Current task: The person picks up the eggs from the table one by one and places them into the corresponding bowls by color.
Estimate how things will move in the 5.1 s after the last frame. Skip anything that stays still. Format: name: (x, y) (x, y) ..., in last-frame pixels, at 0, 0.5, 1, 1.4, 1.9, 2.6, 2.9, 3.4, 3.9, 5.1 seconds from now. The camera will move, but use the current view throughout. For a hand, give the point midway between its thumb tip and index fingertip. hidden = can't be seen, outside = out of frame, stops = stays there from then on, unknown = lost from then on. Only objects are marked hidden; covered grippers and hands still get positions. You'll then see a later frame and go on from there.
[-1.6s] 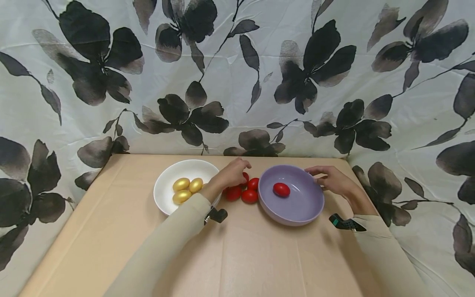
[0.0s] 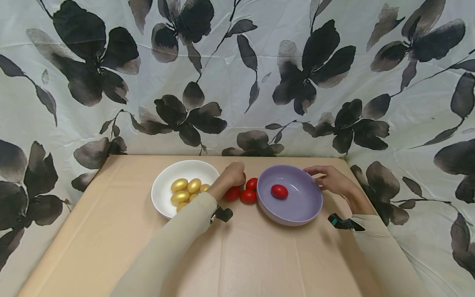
red egg: (243, 177) (243, 172) (244, 168) (244, 168) (249, 172) (261, 178) (268, 180) (274, 184) (278, 189) (282, 195)
left hand: (241, 179) (243, 172) (245, 168) (244, 168) (249, 172) (264, 179) (270, 182) (276, 186) (279, 190) (283, 199)

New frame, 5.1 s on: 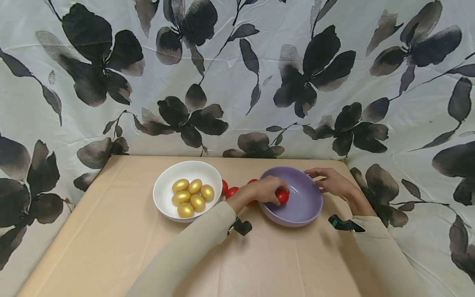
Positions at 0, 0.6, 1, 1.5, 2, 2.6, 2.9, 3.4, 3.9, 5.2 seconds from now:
red egg: (282, 196) (281, 204) stops
left hand: (284, 200) (282, 201) (274, 189) (260, 178) (254, 181) (254, 185) (254, 186) (253, 185) (252, 182) (252, 177)

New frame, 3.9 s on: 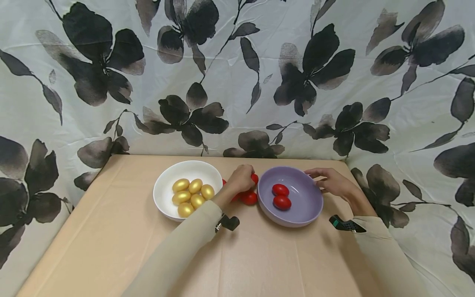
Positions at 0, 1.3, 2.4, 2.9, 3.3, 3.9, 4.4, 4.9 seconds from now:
red egg: (253, 179) (252, 174) (267, 182) (274, 187) (280, 190) (283, 198) stops
left hand: (253, 180) (253, 175) (269, 183) (275, 188) (280, 191) (284, 200) stops

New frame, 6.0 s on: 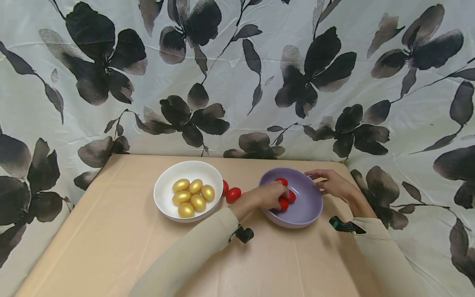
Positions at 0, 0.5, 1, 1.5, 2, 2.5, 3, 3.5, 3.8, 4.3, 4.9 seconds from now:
red egg: (250, 200) (250, 200) (250, 200) (250, 200) (250, 200) (252, 199) (253, 196) (251, 191) (249, 187) (250, 180) (255, 178)
left hand: (284, 204) (273, 187) (258, 184) (253, 190) (253, 195) (252, 201) (252, 198) (251, 193) (248, 190) (250, 182) (256, 180)

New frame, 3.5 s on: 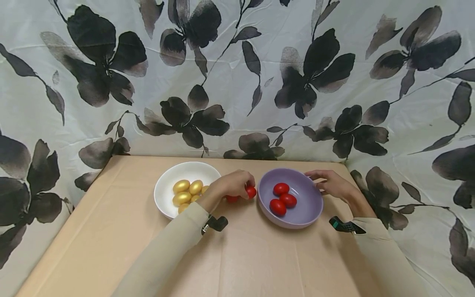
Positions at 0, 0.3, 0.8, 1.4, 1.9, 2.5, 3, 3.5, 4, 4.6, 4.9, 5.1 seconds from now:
red egg: (251, 192) (248, 188) (249, 181) (254, 179) (261, 179) (268, 181) (270, 185) (272, 186) (276, 189) (279, 193) stops
left hand: (250, 194) (248, 191) (250, 183) (256, 181) (263, 180) (270, 184) (273, 187) (275, 188) (277, 191) (280, 194) stops

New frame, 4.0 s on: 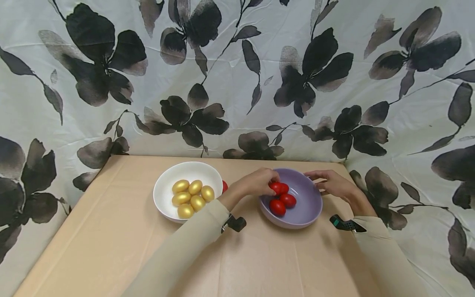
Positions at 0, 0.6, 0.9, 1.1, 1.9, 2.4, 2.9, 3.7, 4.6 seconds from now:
left hand: (277, 189) (279, 193) (280, 194) (280, 194) (279, 196) (270, 182) (254, 181) (251, 186) (248, 194)

